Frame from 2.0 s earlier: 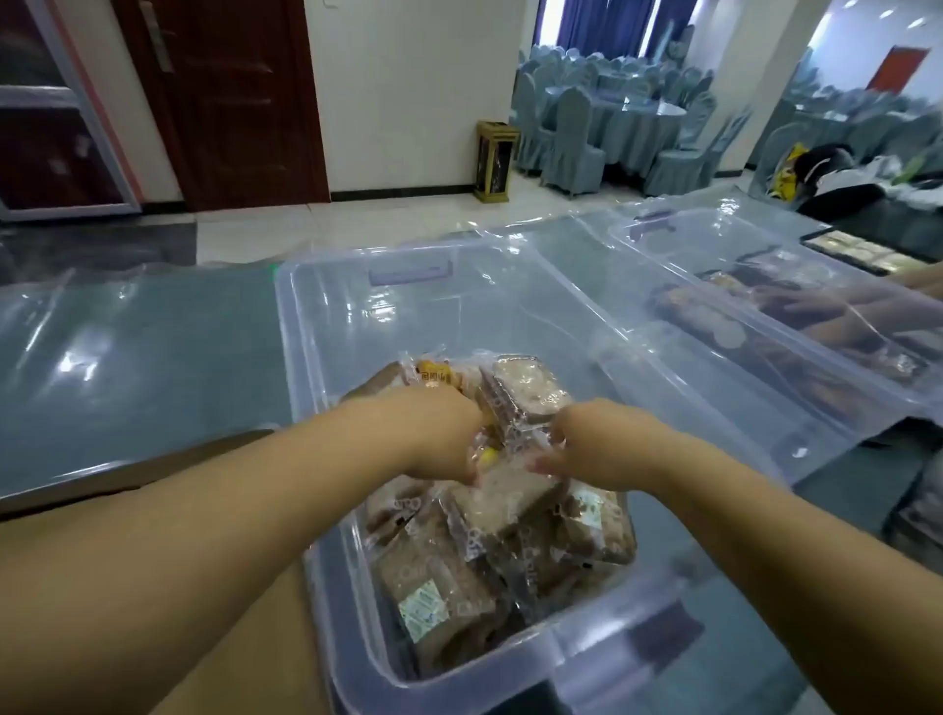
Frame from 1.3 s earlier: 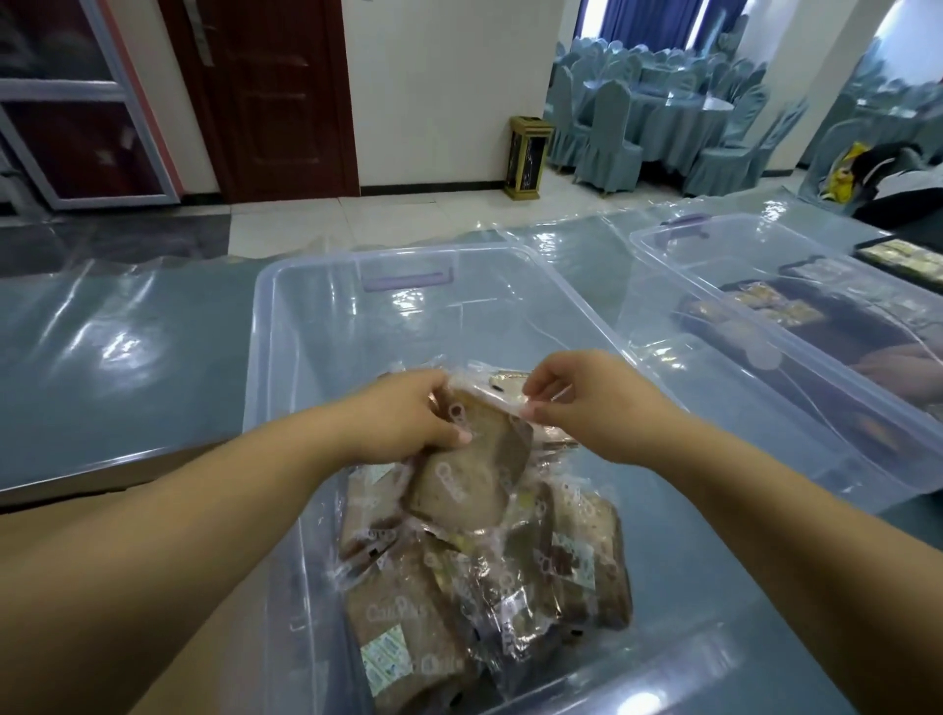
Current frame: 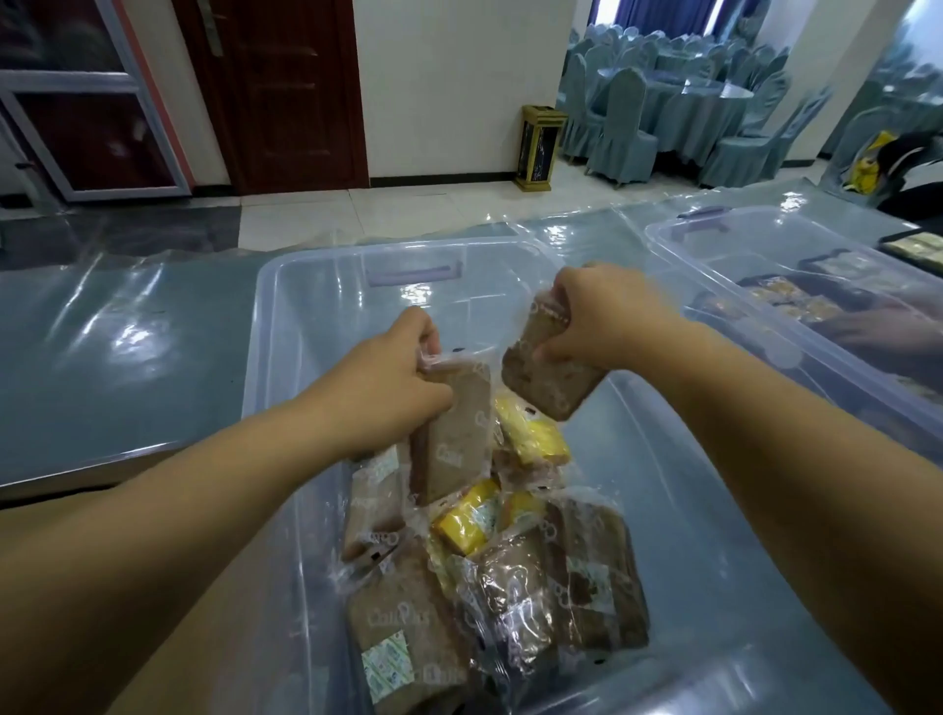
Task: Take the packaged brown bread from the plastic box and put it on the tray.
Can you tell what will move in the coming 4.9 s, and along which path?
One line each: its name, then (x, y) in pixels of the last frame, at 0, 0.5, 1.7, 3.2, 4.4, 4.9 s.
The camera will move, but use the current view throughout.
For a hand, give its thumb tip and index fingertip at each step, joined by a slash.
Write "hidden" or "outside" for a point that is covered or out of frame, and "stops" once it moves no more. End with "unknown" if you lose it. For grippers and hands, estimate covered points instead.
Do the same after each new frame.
brown bread packets: (454, 431) (560, 426) (440, 436) (65, 536) (166, 489) (156, 483)
brown bread packets: (553, 366) (613, 357) (539, 342) (71, 508) (218, 472) (212, 458)
left hand: (446, 387)/(446, 352) (532, 390)/(539, 365) (402, 433)/(374, 392) (51, 488)/(42, 491) (174, 547)/(165, 463) outside/(12, 595)
right hand: (534, 351)/(558, 304) (578, 333)/(601, 309) (535, 297)/(580, 286) (52, 552)/(99, 502) (213, 517)/(265, 456) outside/(2, 581)

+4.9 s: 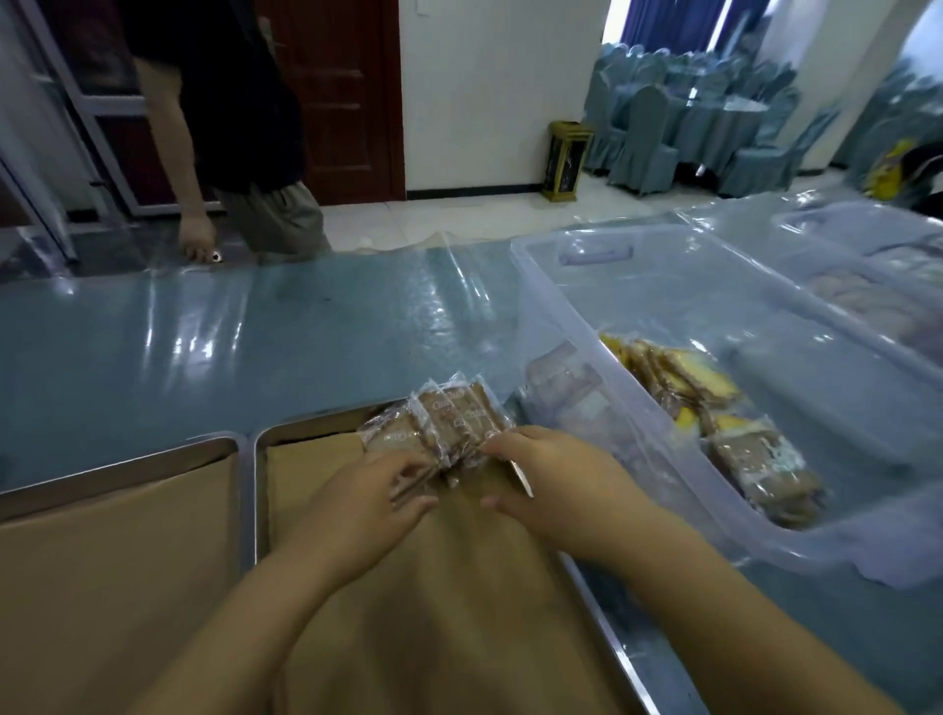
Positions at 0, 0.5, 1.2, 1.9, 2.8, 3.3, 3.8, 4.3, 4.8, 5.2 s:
brown bread packets: (707, 504) (707, 504) (707, 504) (684, 450) (631, 437) (668, 411) (670, 405) (723, 308) (433, 410) (291, 528)
brown bread packets: (766, 472) (766, 472) (766, 472) (752, 418) (696, 331) (608, 360) (628, 355) (706, 244) (617, 238) (415, 457)
left hand: (440, 494)/(439, 460) (779, 432)/(747, 402) (675, 469)/(672, 441) (653, 418)/(669, 406) (625, 403)/(634, 410) (655, 389)/(664, 386) (655, 380)/(664, 371) (692, 301)/(696, 280) (440, 401)/(404, 366) (300, 513)/(260, 500)
right hand: (476, 487)/(469, 437) (793, 410)/(771, 358) (769, 445)/(728, 411) (762, 390)/(767, 380) (710, 311)/(724, 319) (590, 342)/(607, 348) (611, 349)/(621, 332) (708, 245)/(747, 217) (618, 232)/(685, 183) (425, 441)/(431, 398)

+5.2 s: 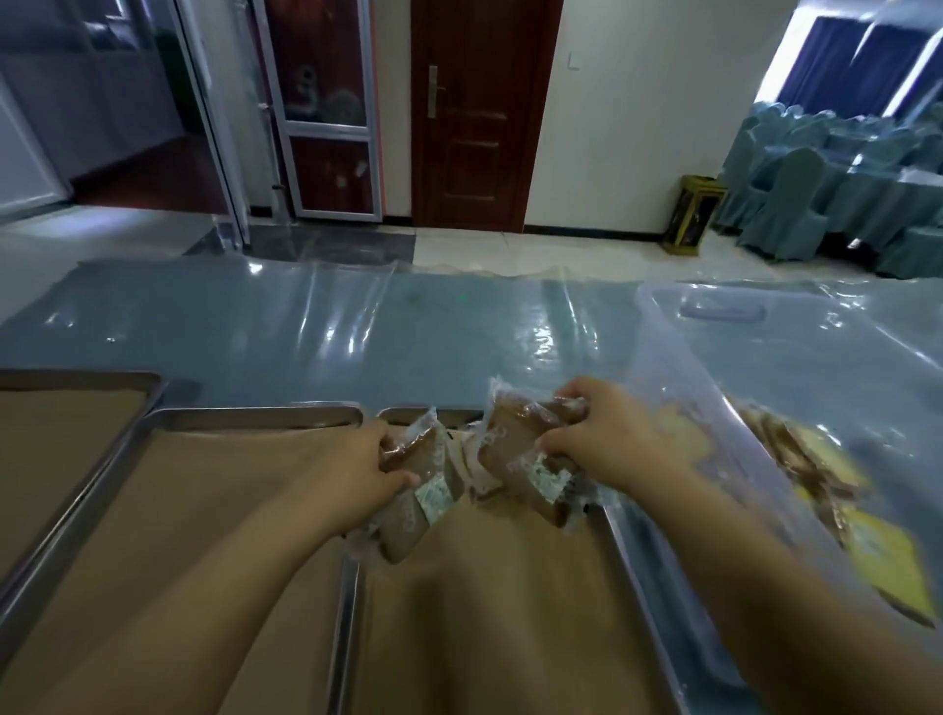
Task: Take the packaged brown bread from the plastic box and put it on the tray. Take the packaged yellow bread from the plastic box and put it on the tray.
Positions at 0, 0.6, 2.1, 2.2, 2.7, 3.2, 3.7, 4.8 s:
brown bread packets: (413, 486) (421, 440) (483, 438) stops
brown bread packets: (528, 454) (473, 436) (512, 433) stops
yellow bread slice packets: (791, 518) (791, 518) (791, 518) (791, 518) (791, 518) (791, 518) (787, 521) (825, 462)
yellow bread slice packets: (888, 563) (888, 563) (888, 563) (888, 563) (888, 563) (888, 563) (888, 568) outside
left hand: (420, 477)/(396, 456) (442, 419)/(431, 411) (513, 457)/(511, 423) (562, 457)/(561, 424) (921, 480)/(879, 454) (844, 483)/(796, 463) (786, 507)/(767, 488) (837, 448)/(808, 418)
right hand: (539, 443)/(551, 407) (465, 439)/(477, 431) (576, 452)/(572, 407) (629, 455)/(622, 399) (931, 511)/(896, 457) (888, 521)/(893, 500) (872, 533)/(909, 523) (931, 499)/(905, 454)

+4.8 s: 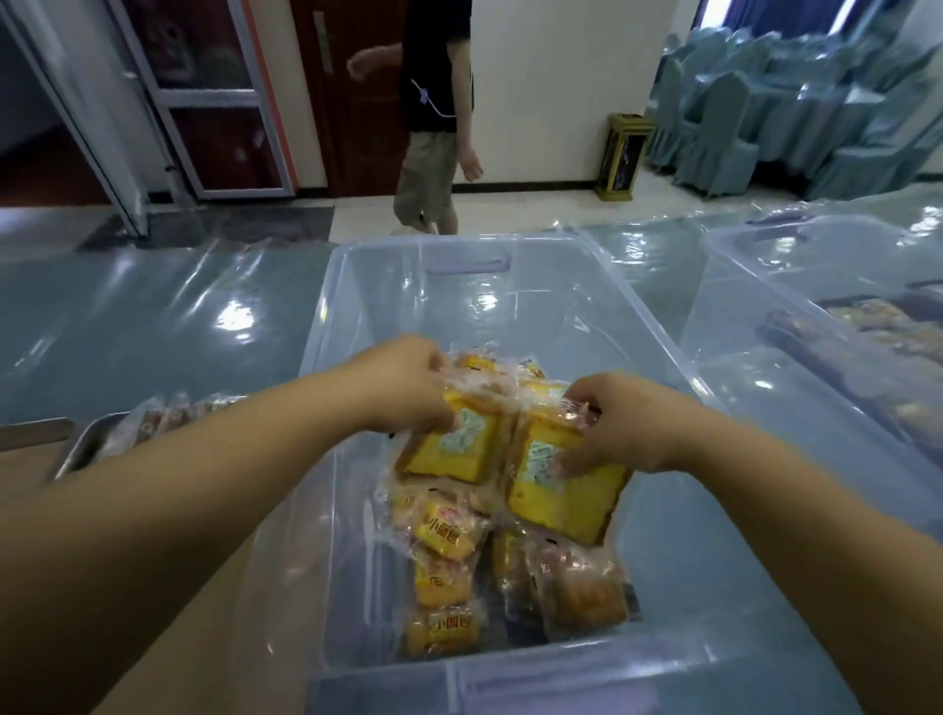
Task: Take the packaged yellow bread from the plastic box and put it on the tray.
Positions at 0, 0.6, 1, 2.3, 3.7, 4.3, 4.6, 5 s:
yellow bread slice packets: (457, 436) (125, 321) outside outside outside stops
yellow bread slice packets: (567, 475) (406, 319) outside outside (55, 445) stops
left hand: (459, 421)/(448, 386) (43, 328)/outside outside outside outside outside outside (227, 554)/(254, 493)
right hand: (543, 469)/(555, 415) (388, 362)/(431, 290) outside outside outside/(14, 459) outside (53, 674)/(103, 583) (469, 482)/(477, 442)

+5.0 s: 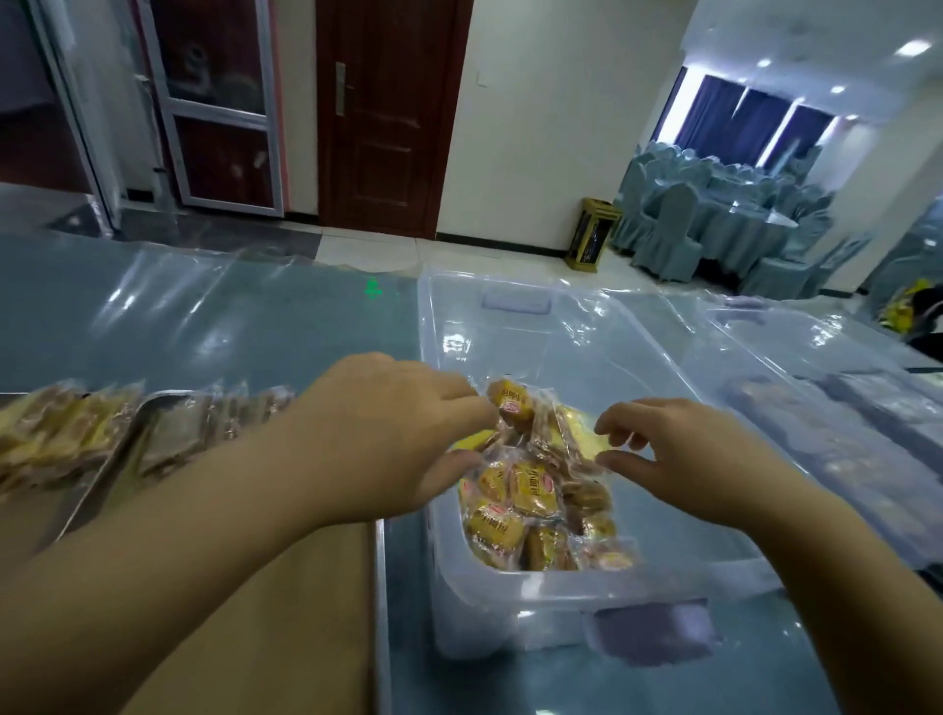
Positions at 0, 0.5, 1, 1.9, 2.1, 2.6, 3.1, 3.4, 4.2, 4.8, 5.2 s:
yellow bread slice packets: (474, 439) (470, 438) (466, 437) (469, 421) (492, 401) (551, 459) (554, 467) (525, 419) (278, 370) outside outside
yellow bread slice packets: (581, 436) (581, 436) (579, 452) (590, 470) (611, 453) (648, 468) (634, 467) (615, 440) (468, 325) (23, 552) outside
left hand: (482, 467)/(476, 434) (534, 410)/(538, 396) (475, 399)/(501, 391) (479, 376)/(477, 378) (504, 372)/(501, 364) (560, 424)/(542, 421) (570, 439)/(546, 413) (547, 397)/(535, 381) (262, 342)/(213, 292) outside outside
right hand: (591, 454)/(586, 429) (592, 431)/(586, 401) (564, 437)/(553, 397) (564, 459)/(575, 422) (584, 436)/(594, 396) (618, 440)/(639, 402) (613, 404)/(620, 397) (599, 385)/(617, 380) (476, 336)/(530, 323) outside/(45, 535) outside

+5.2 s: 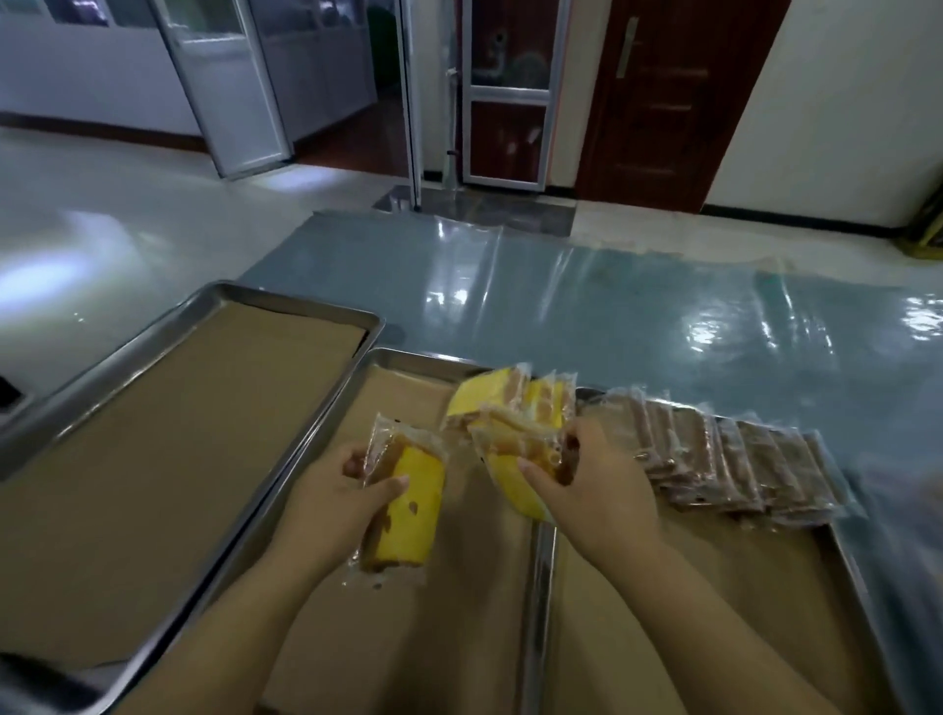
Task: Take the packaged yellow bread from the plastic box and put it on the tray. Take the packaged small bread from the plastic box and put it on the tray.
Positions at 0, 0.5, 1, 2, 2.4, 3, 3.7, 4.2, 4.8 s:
yellow bread slice packets: (404, 501) (376, 429) (415, 391) (401, 381) (401, 388) (401, 388) hidden hidden hidden
yellow bread slice packets: (523, 460) (413, 390) (439, 386) (453, 396) (453, 396) (453, 396) hidden hidden hidden
left hand: (405, 480)/(390, 465) (367, 387)/(361, 376) (418, 359)/(419, 352) (401, 429)/(412, 395) (455, 494)/(477, 453) outside outside outside outside
right hand: (516, 461)/(556, 454) (395, 397)/(426, 393) (408, 422)/(445, 375) (464, 428)/(486, 409) (546, 546)/(576, 502) outside outside outside outside

